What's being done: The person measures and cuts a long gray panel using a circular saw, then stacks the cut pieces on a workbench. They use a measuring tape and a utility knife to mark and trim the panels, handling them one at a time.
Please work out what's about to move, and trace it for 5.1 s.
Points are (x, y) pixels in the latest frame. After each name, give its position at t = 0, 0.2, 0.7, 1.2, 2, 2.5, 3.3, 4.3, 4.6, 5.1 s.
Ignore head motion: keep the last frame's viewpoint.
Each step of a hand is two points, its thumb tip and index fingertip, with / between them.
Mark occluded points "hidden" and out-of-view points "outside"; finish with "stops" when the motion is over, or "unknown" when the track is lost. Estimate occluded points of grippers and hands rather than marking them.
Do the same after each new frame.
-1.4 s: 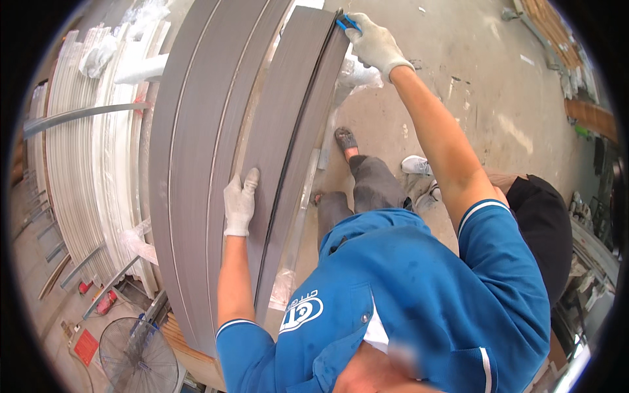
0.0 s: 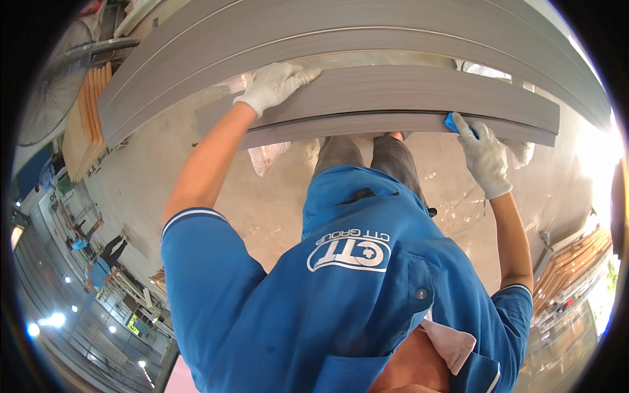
blue utility knife: (456, 124) (432, 120) (285, 128) (275, 132) (339, 125) (537, 138) (539, 135) (553, 188) (565, 174) (560, 164)
long black rubber strip: (566, 132) (566, 132) (566, 132) (566, 132) (566, 132) (566, 132) (566, 132) (566, 132) (566, 132) (577, 160)
left hand: (317, 74)/(306, 77) (322, 72)/(311, 76) (334, 70)/(322, 67) (322, 74)/(317, 68) (319, 71)/(306, 73) (331, 72)/(315, 69) (496, 84)/(471, 69) (547, 181)/(549, 175) (532, 150)/(518, 129) (537, 158)/(533, 165)
right hand: (459, 137)/(451, 114) (445, 135)/(431, 111) (310, 134)/(286, 122) (292, 141)/(281, 128) (361, 139)/(343, 122) (529, 152)/(529, 133) (540, 144)/(539, 128) (557, 199)/(558, 183) (563, 189)/(559, 180) (562, 183)/(559, 176)

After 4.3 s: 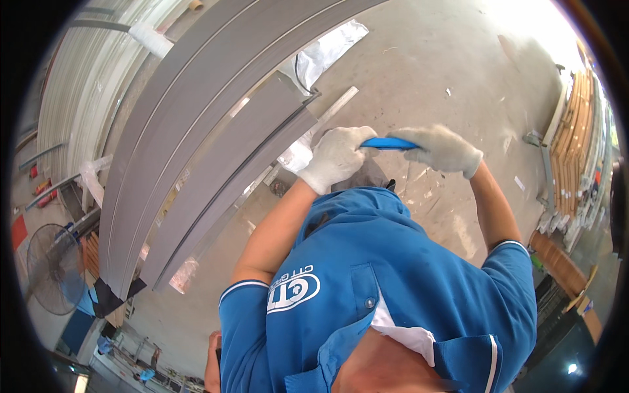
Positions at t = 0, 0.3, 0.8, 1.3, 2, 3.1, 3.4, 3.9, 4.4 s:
blue utility knife: (389, 143) (411, 100) (383, 102) (373, 99) (468, 43) (482, 78) (420, 73) (248, 69) (121, 38)
long black rubber strip: (298, 73) (298, 73) (340, 98) (321, 106) (356, 114) (157, 182) (98, 220) (83, 218) (73, 181)
left hand: (368, 149)/(371, 135) (353, 119)/(329, 113) (360, 124)/(368, 133) (354, 125)/(356, 139) (383, 123)/(385, 122) unknown
right hand: (408, 149)/(395, 130) (420, 122)/(412, 114) (405, 120)/(401, 114) (387, 102)/(395, 89) (474, 53)/(480, 69) (469, 71)/(478, 54) (383, 53)/(398, 24) (240, 98)/(249, 80) (124, 77)/(128, 56)

